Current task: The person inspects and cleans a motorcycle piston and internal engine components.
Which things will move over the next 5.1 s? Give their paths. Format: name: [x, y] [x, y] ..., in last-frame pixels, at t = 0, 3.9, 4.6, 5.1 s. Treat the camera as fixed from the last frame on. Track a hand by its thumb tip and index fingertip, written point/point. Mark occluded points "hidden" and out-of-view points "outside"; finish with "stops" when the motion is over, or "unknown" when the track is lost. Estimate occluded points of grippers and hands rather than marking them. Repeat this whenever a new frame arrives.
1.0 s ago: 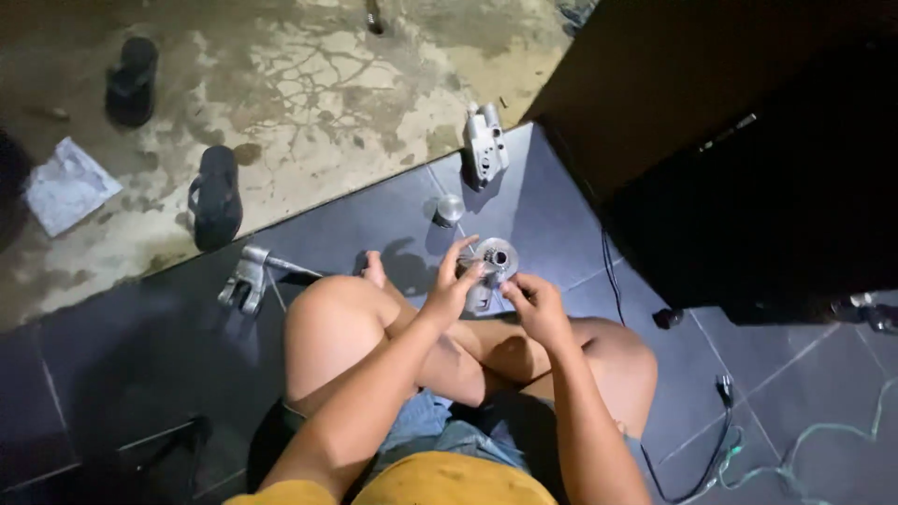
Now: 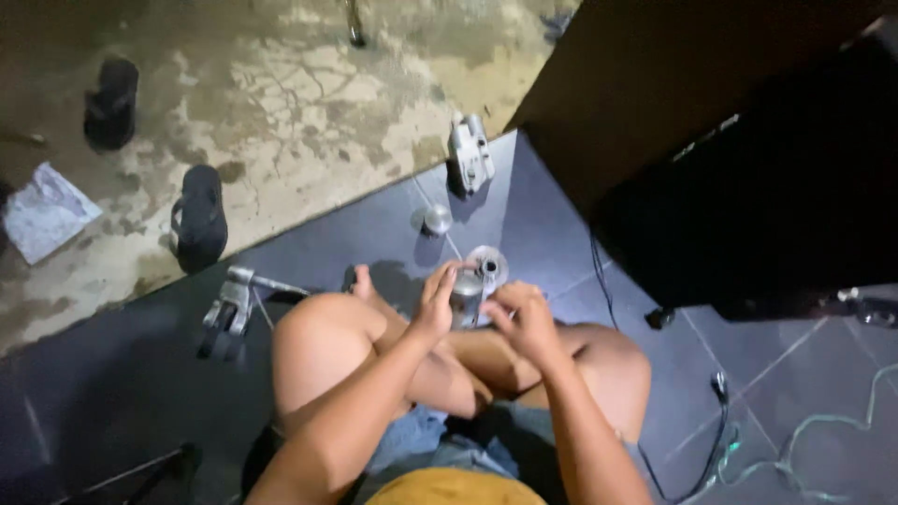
silver metal piston: [467, 297] [457, 318] [458, 281] [463, 296]
blue toothbrush: [487, 307] [523, 343] [506, 284] [504, 282]
left hand: [448, 273]/[473, 275] [470, 309]/[461, 292] [449, 266]/[467, 259] [460, 272]/[470, 270]

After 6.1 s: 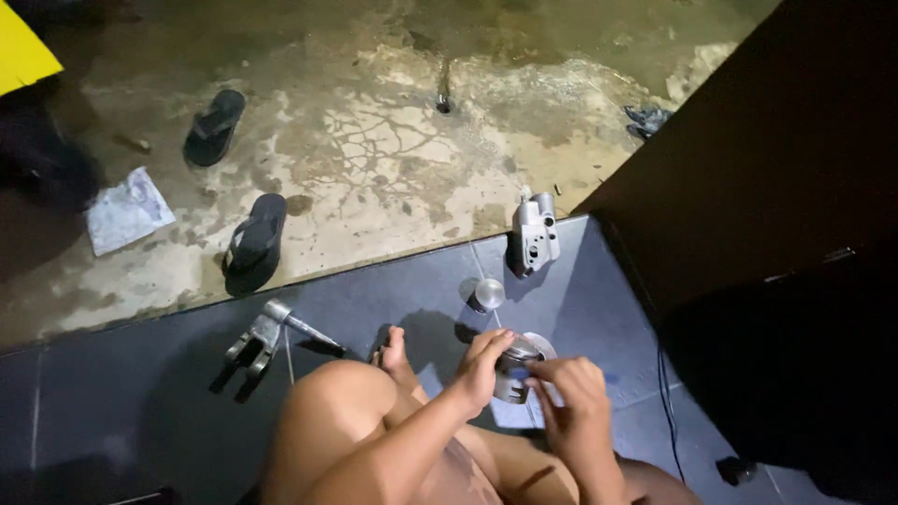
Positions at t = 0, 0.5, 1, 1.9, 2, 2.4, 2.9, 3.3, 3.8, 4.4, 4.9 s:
silver metal piston: [516, 372] [516, 367] [535, 362] [536, 362] [535, 366] [536, 365] [535, 363] [534, 365] [533, 361] [532, 370] [525, 376]
blue toothbrush: [535, 376] [568, 365] [561, 376] [581, 367] [571, 369] [575, 369] [577, 368] [573, 376] [575, 367] [567, 378] [564, 377]
left hand: [506, 334]/[523, 346] [513, 352]/[532, 338] [539, 392]/[546, 339] [536, 387]/[546, 338] [534, 383]/[545, 335] [532, 380]/[546, 339] [530, 381]/[546, 337] [526, 380]/[544, 336] [527, 383]/[544, 337] [526, 384]/[541, 339] [524, 401]/[531, 350]
right hand: [542, 377]/[544, 363] [556, 371]/[564, 361] [550, 385]/[554, 372] [557, 378]/[563, 367] [563, 372]/[568, 361] [561, 377]/[566, 368] [562, 372]/[568, 363] [559, 374]/[566, 367] [558, 370]/[566, 367] [556, 374]/[564, 369] [547, 389]/[552, 381]

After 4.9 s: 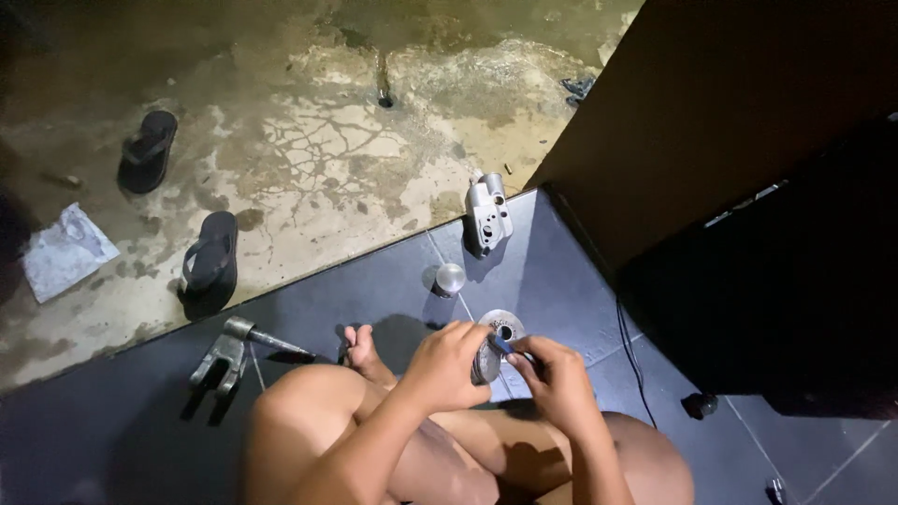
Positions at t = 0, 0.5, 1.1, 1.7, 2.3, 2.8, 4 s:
silver metal piston: [485, 361] [484, 363] [484, 365] [485, 361] [487, 346] [484, 343] [483, 339]
blue toothbrush: [522, 356] [518, 374] [519, 379] [526, 371] [526, 354] [516, 365] [522, 351]
left hand: [487, 385]/[488, 335] [484, 385]/[487, 336] [483, 387]/[486, 338] [488, 382]/[487, 339] [493, 369]/[488, 325] [496, 368]/[487, 320] [498, 364]/[488, 316]
right hand: [507, 370]/[512, 361] [506, 370]/[512, 358] [509, 378]/[513, 368] [513, 374]/[517, 365] [517, 354]/[522, 346] [505, 365]/[513, 355] [510, 359]/[517, 346]

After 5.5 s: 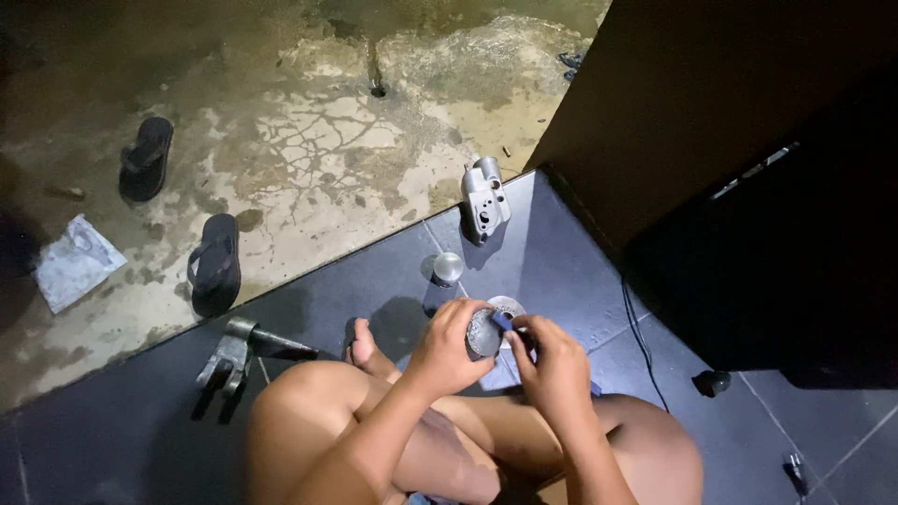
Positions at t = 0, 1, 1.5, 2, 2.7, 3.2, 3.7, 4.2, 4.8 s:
blue toothbrush: [521, 332] [513, 339] [510, 342] [505, 343] [508, 337] [511, 344] [510, 342] [517, 350] [521, 346]

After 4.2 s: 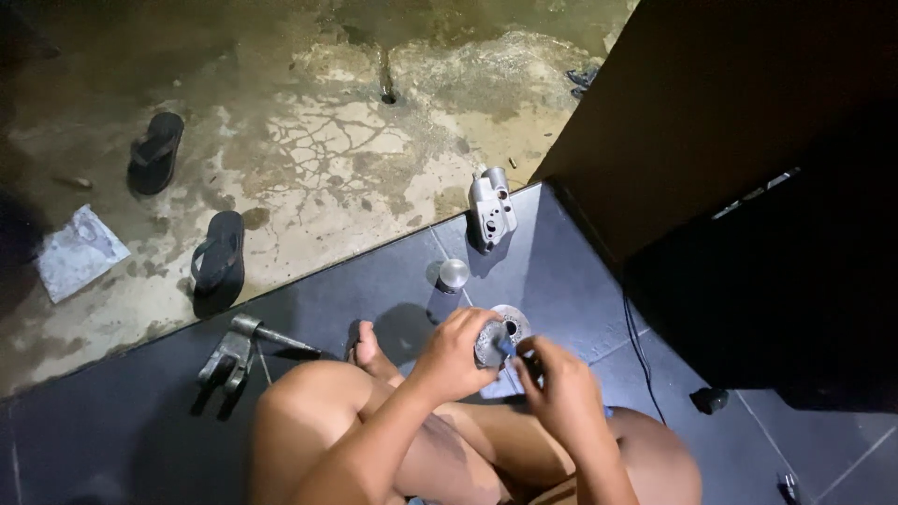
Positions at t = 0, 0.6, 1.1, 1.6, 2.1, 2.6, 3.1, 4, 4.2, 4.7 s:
blue toothbrush: [525, 358] [529, 354] [521, 357] [532, 344] [524, 358] [529, 341] [523, 357] [531, 347] [524, 360] [536, 344]

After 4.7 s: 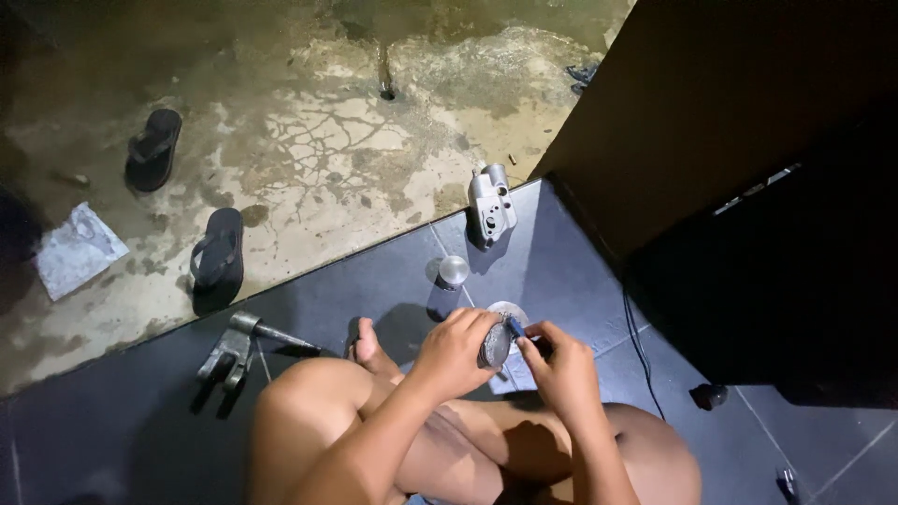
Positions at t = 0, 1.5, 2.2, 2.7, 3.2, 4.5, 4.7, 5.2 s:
blue toothbrush: [535, 341] [523, 362] [525, 363] [519, 355] [522, 349] [518, 366] [514, 355] [515, 369]
right hand: [519, 340]/[527, 333] [513, 364]/[519, 351] [512, 368]/[519, 355] [509, 360]/[514, 346] [508, 353]/[513, 340] [503, 367]/[509, 354] [501, 359]/[507, 345] [499, 367]/[506, 356]

